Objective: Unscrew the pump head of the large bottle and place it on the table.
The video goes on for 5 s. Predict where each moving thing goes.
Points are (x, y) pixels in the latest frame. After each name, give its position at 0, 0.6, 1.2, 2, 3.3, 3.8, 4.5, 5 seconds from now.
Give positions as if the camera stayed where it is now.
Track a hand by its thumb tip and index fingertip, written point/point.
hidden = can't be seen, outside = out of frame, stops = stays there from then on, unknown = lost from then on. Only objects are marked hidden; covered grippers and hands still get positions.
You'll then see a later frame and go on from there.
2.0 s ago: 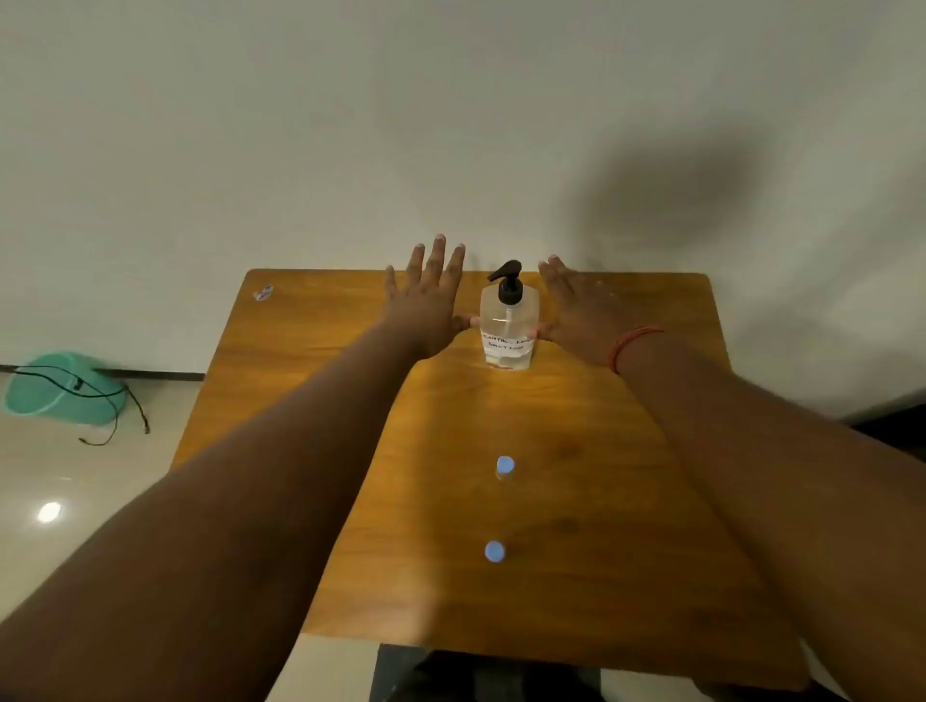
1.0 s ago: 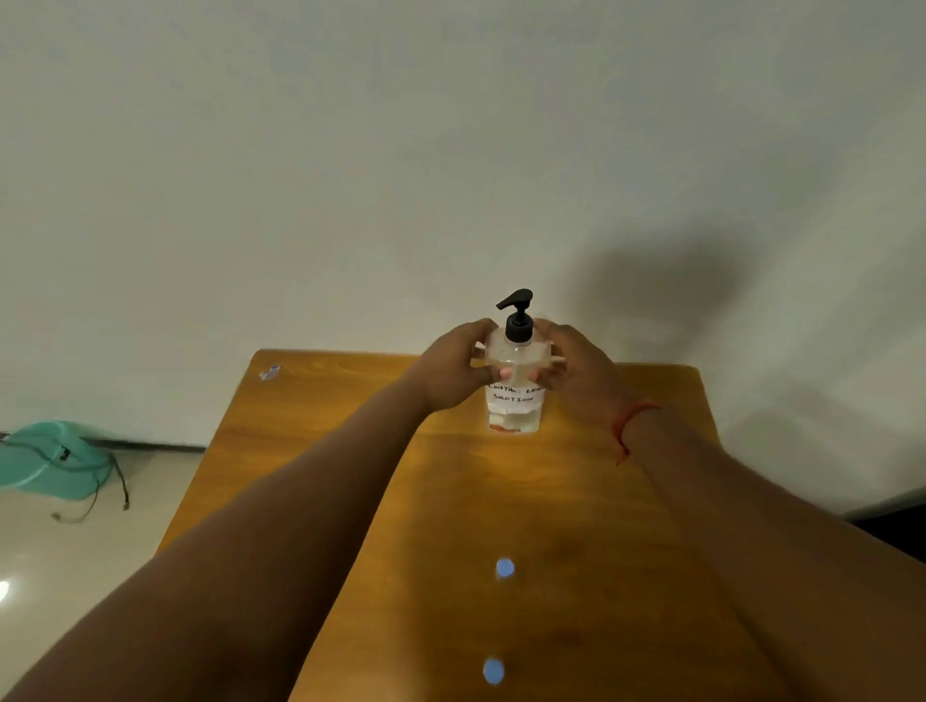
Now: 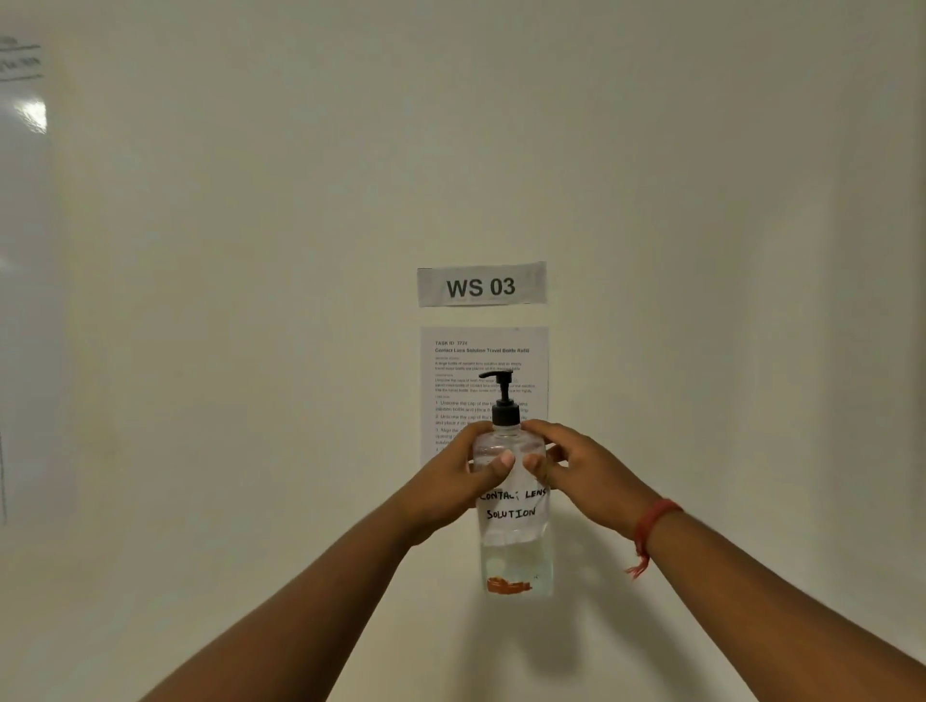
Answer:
large clear labelled bottle: (514, 511) (532, 514) (534, 519) (528, 527) (522, 532) (524, 533) (529, 526) (530, 524)
black pump head with tube: (505, 401) (529, 382) (527, 380) (522, 395) (516, 389) (520, 392) stops
left hand: (516, 453)/(506, 428) (539, 443)/(523, 412) (534, 444)/(526, 417) (533, 451)/(522, 425) (528, 451)/(513, 422) (529, 453)/(514, 423) (532, 447)/(517, 420) (533, 445)/(517, 418)
right hand: (524, 453)/(521, 419) (512, 401)/(516, 404) (514, 400)/(505, 399) (514, 407)/(527, 380) (517, 403)/(532, 377) (516, 408)/(534, 379) (523, 405)/(539, 385) (522, 401)/(537, 378)

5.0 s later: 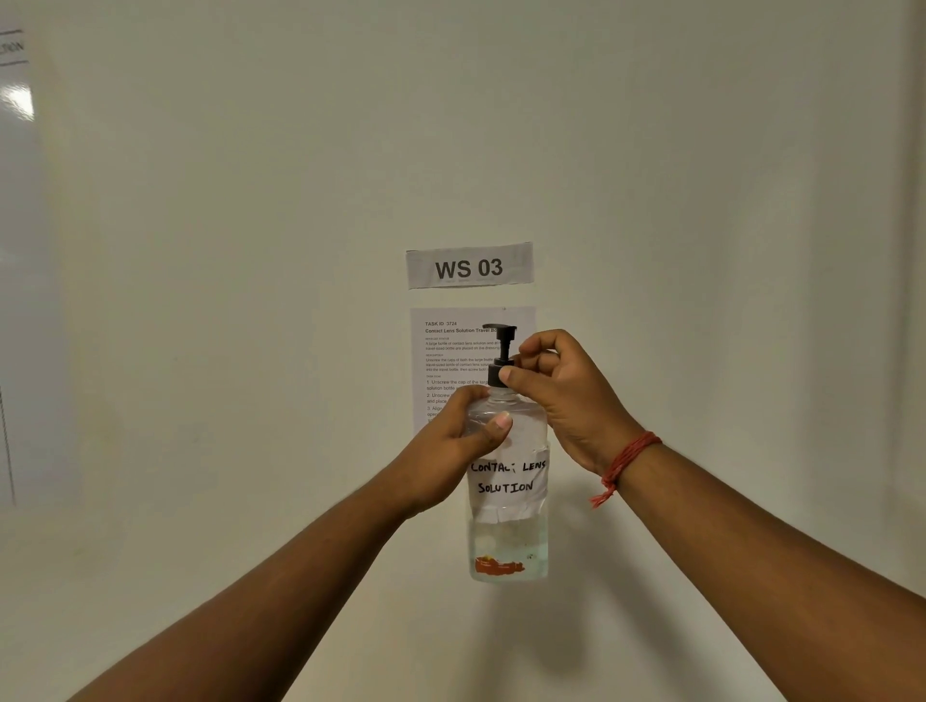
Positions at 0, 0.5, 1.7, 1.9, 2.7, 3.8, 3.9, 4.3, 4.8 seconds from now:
large clear labelled bottle: (508, 486) (507, 487) (509, 494) (508, 496) (502, 500) (472, 537) (473, 540) (486, 573) (500, 683)
black pump head with tube: (503, 360) (502, 361) (505, 365) (506, 368) (502, 373) (610, 298) (618, 300) (593, 402) (584, 627)
left hand: (511, 414)/(499, 391) (512, 415)/(498, 393) (511, 421)/(501, 400) (512, 425)/(502, 403) (508, 433)/(495, 413) (480, 490)/(469, 461) (482, 497)/(468, 465) (494, 539)/(480, 503) (498, 666)/(489, 616)
right hand: (502, 373)/(518, 352) (498, 376)/(514, 352) (512, 376)/(517, 356) (520, 376)/(513, 356) (512, 386)/(506, 363) (613, 308)/(615, 294) (622, 310)/(621, 297) (598, 409)/(594, 392) (586, 625)/(583, 606)

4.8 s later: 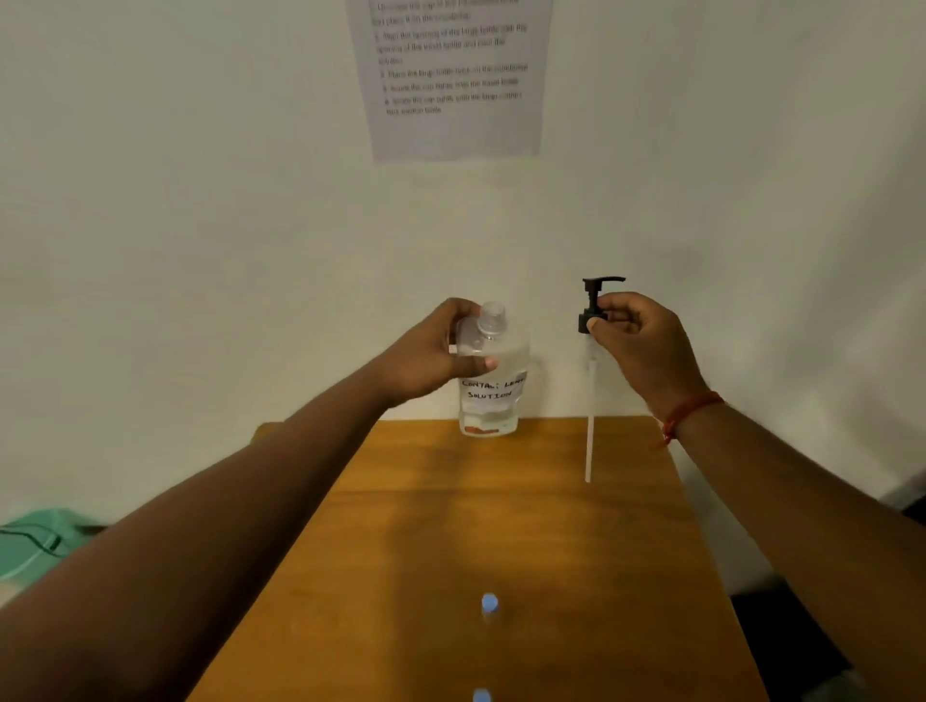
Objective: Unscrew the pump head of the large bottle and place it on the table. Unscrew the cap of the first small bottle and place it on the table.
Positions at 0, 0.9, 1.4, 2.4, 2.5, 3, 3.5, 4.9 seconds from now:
large clear labelled bottle: (492, 376) (492, 491) stops
black pump head with tube: (592, 321) (595, 528) (593, 541) (598, 549) (600, 549) (605, 549) stops
small clear bottle: (489, 615) (489, 615) (489, 615) (489, 615) (489, 615) (489, 615) (489, 615) (502, 398)
small blue cap: (489, 601) (489, 601) (489, 601) (489, 601) (489, 601) (489, 601) (489, 601) (502, 348)
left hand: (490, 363)/(481, 320) (495, 495)/(488, 452) (491, 502)/(485, 461) (486, 508)/(471, 451) (481, 509)/(461, 456) (458, 605)/(448, 563) (485, 632)/(486, 591) (510, 369)/(505, 364)
right hand: (592, 321)/(591, 303) (590, 522)/(593, 512) (591, 537)/(589, 544) (597, 537)/(598, 536) (598, 538)/(601, 539) (599, 546)/(612, 533) (500, 618)/(491, 579) (505, 343)/(491, 337)

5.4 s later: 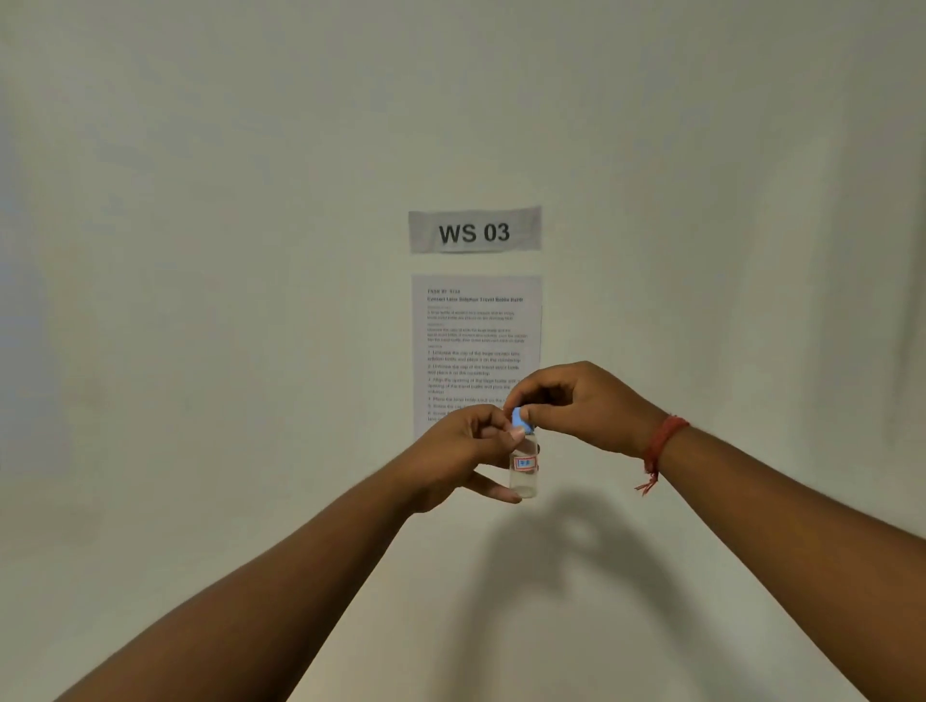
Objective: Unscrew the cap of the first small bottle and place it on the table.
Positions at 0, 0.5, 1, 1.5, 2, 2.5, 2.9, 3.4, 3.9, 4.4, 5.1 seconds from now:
small clear bottle: (524, 465) (512, 396) (513, 372) (517, 371) (514, 375) (513, 373) (508, 376) (508, 378) (509, 383) (511, 387) (518, 390)
small blue cap: (522, 420) (512, 352) (516, 331) (517, 329) (515, 332) (513, 331) (510, 332) (508, 334) (511, 340) (512, 344) (518, 346)
left hand: (522, 433)/(519, 438) (512, 360)/(529, 377) (511, 334)/(533, 353) (514, 333)/(536, 349) (511, 336)/(534, 356) (511, 333)/(534, 351) (506, 336)/(526, 353) (505, 340)/(524, 357) (508, 346)/(528, 362) (509, 349)/(530, 365) (516, 353)/(537, 368)
right hand: (525, 411)/(510, 408) (512, 338)/(500, 335) (500, 314)/(502, 326) (504, 309)/(503, 323) (509, 316)/(502, 328) (507, 315)/(507, 328) (501, 311)/(502, 315) (498, 310)/(499, 311) (500, 317)/(504, 318) (499, 321)/(503, 322) (508, 324)/(503, 328)

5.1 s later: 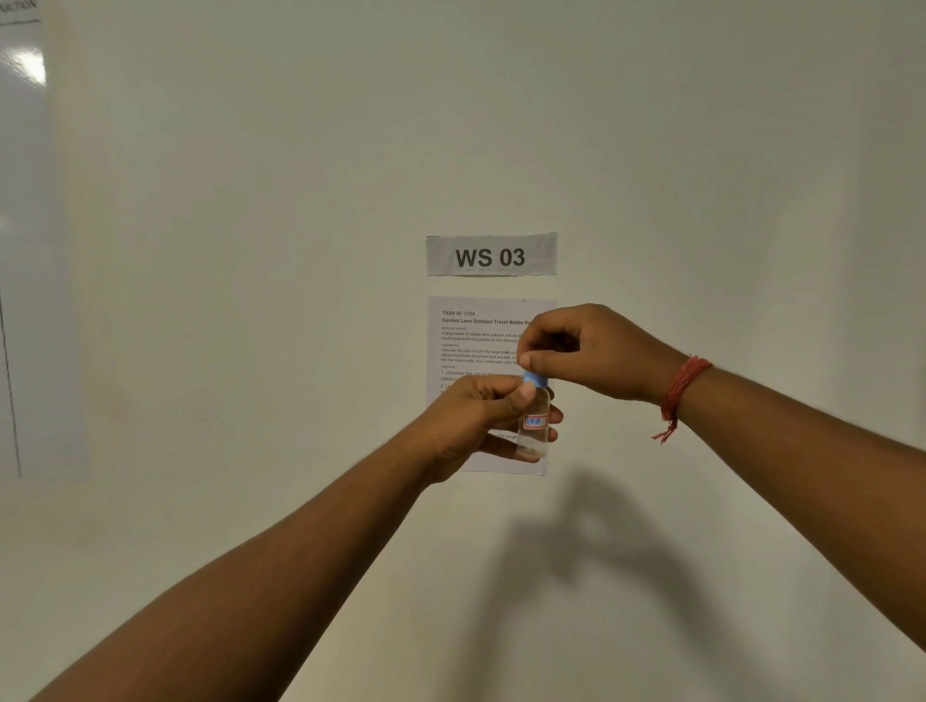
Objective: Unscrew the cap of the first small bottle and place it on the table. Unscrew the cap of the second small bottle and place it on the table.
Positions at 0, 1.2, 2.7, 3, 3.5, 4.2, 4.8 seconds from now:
small clear bottle: (534, 421) (539, 428) (534, 466) (524, 550) outside outside outside
small blue cap: (535, 378) (540, 380) (561, 415) (567, 514) outside outside outside
left hand: (532, 383)/(553, 398) (539, 390)/(559, 404) (534, 435)/(552, 434) (521, 528)/(539, 524) outside outside outside
right hand: (525, 355)/(520, 359) (538, 365)/(527, 366) (568, 407)/(557, 407) (572, 508)/(563, 508) outside outside outside

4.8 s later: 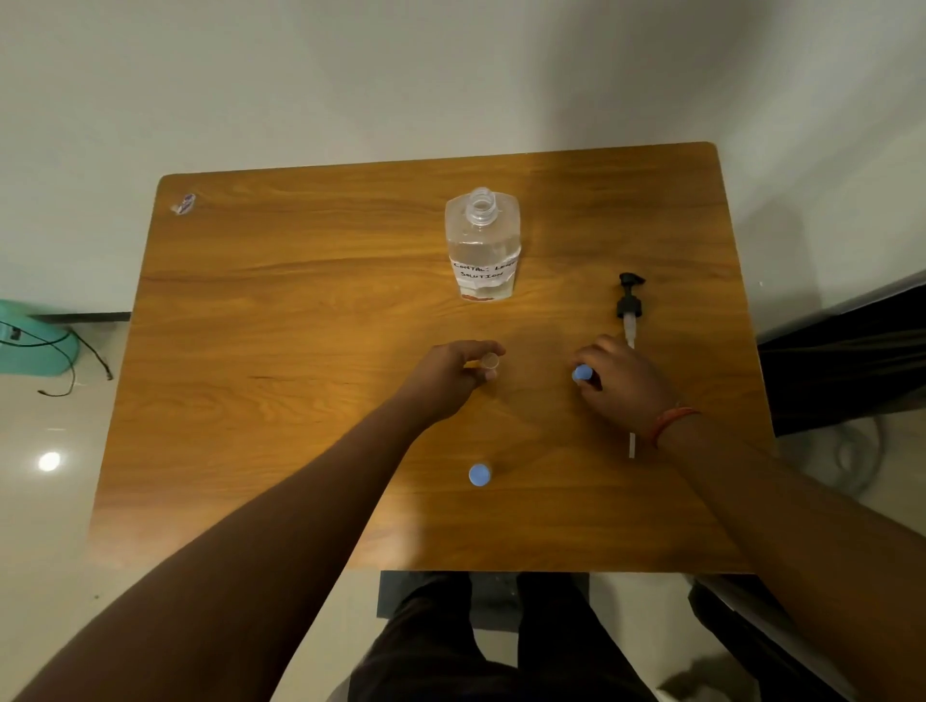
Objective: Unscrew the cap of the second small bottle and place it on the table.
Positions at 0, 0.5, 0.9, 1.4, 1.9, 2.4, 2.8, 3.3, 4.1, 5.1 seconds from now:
small clear bottle: (480, 479) (480, 479) (480, 479) (487, 459) (528, 301) hidden hidden hidden hidden hidden
small blue cap: (479, 473) (479, 473) (479, 473) (490, 441) (542, 219) hidden hidden hidden hidden hidden
left hand: (487, 373)/(499, 350) (465, 379)/(461, 343) (454, 441)/(462, 411) (473, 440)/(491, 425) (498, 253)/(536, 239) unknown
right hand: (580, 377)/(573, 366) (556, 397)/(557, 361) (480, 491)/(461, 445) (489, 446)/(479, 431) (550, 213)/(515, 187) unknown

